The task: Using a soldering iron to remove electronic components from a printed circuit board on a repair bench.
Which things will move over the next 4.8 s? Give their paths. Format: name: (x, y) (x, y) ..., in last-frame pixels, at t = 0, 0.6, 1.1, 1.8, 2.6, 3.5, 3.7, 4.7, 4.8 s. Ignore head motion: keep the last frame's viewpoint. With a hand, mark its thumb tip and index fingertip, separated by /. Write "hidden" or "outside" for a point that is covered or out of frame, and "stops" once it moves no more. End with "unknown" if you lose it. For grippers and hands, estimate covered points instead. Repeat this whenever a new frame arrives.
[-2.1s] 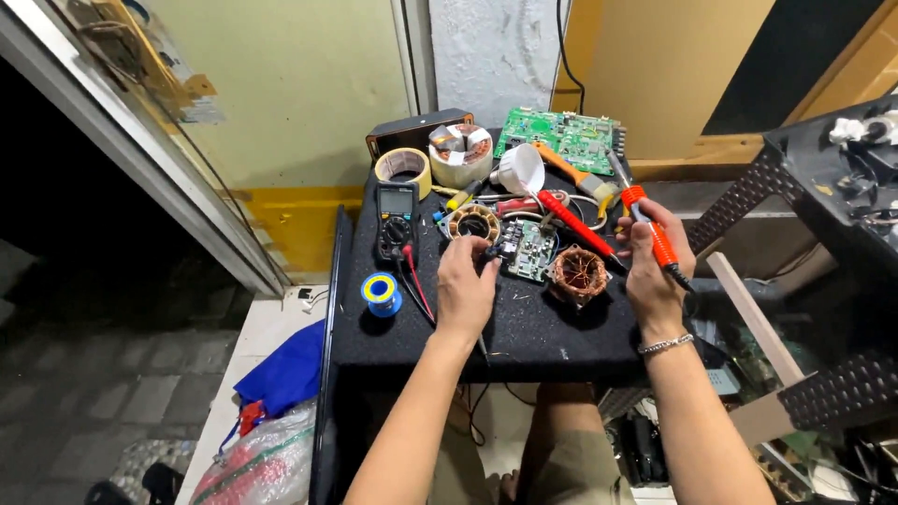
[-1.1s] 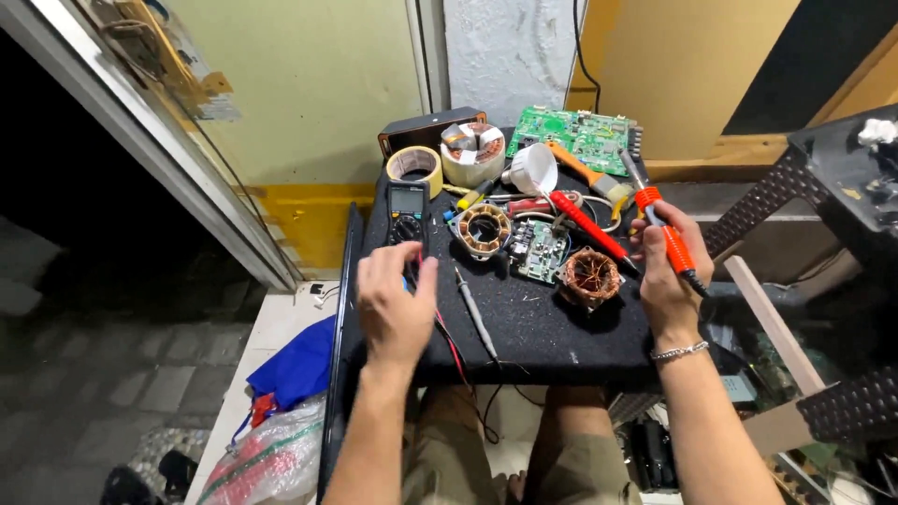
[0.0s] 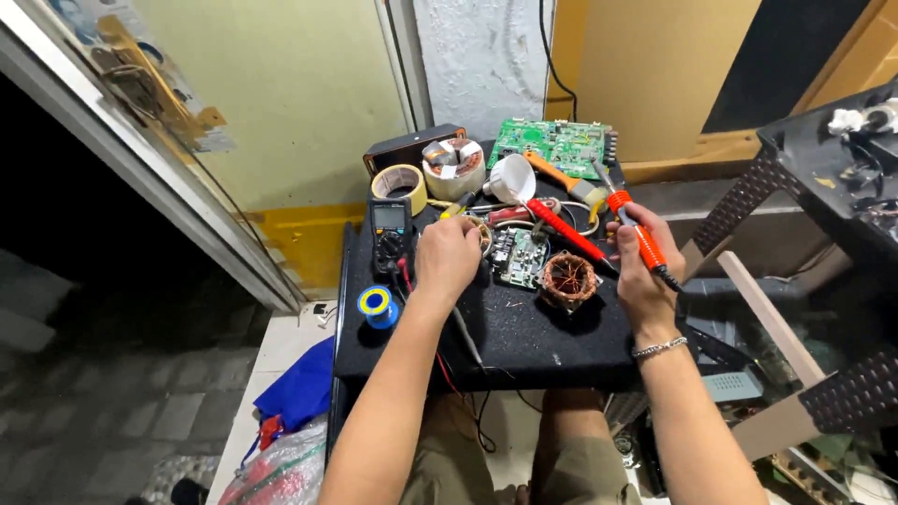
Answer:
orange soldering iron: (629, 222) (645, 216) (580, 231) (520, 244) (581, 203) (571, 210) stops
blue and yellow solder spool: (377, 307) (372, 308) (430, 316) (462, 293) (444, 262) stops
left hand: (473, 232)/(473, 234) (396, 316)/(370, 288) (451, 323)/(439, 287) (496, 287)/(480, 261) (459, 250)/(454, 250) stops
right hand: (626, 223)/(628, 205) (634, 219)/(647, 202) (558, 246)/(566, 228) (504, 248)/(499, 238) (589, 189)/(589, 196) (578, 194)/(574, 202) stops

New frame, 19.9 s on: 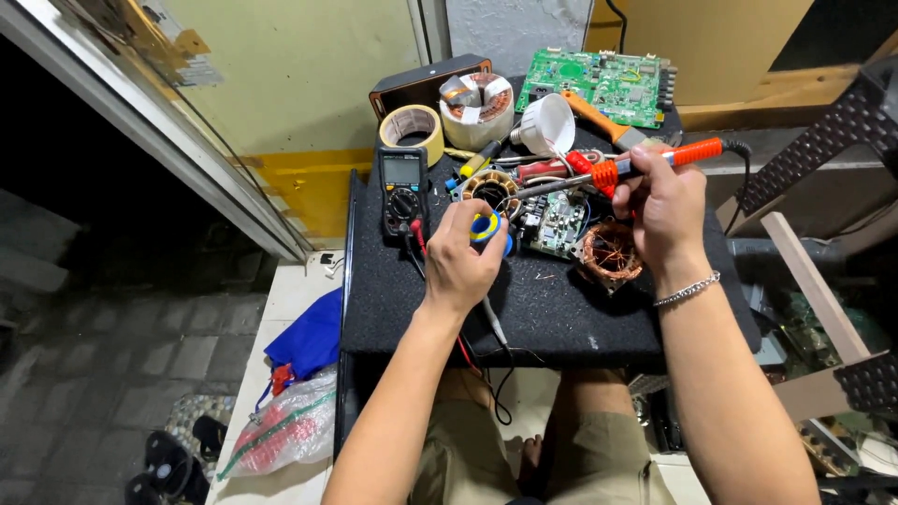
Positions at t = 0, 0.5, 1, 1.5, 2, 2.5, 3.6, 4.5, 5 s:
blue and yellow solder spool: (487, 231) (488, 231) (490, 230) (490, 229) (489, 230) (466, 226) hidden hidden hidden
left hand: (500, 223)/(488, 214) (503, 223)/(489, 214) (505, 223)/(493, 213) (505, 223)/(490, 214) (504, 223)/(490, 213) (485, 223)/(466, 213) (502, 222)/(500, 218) (503, 216)/(505, 212) (506, 214)/(509, 210)

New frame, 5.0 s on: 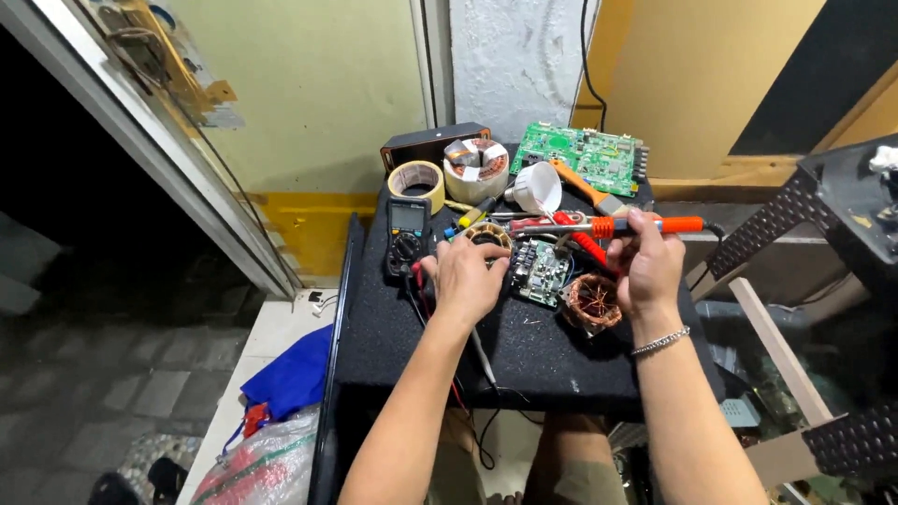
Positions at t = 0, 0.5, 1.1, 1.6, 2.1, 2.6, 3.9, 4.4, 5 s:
orange soldering iron: (617, 226) (618, 225) (642, 227) (636, 228) (618, 241) stops
left hand: (505, 261)/(507, 257) (510, 259)/(508, 257) (507, 240)/(503, 240) (506, 244)/(505, 250) stops
right hand: (632, 210)/(622, 218) (636, 210)/(624, 217) (661, 216)/(648, 217) (648, 229)/(642, 222) (630, 236)/(621, 236) (627, 237)/(618, 239) (627, 238)/(618, 239) (630, 237)/(619, 232) (633, 234)/(620, 232)

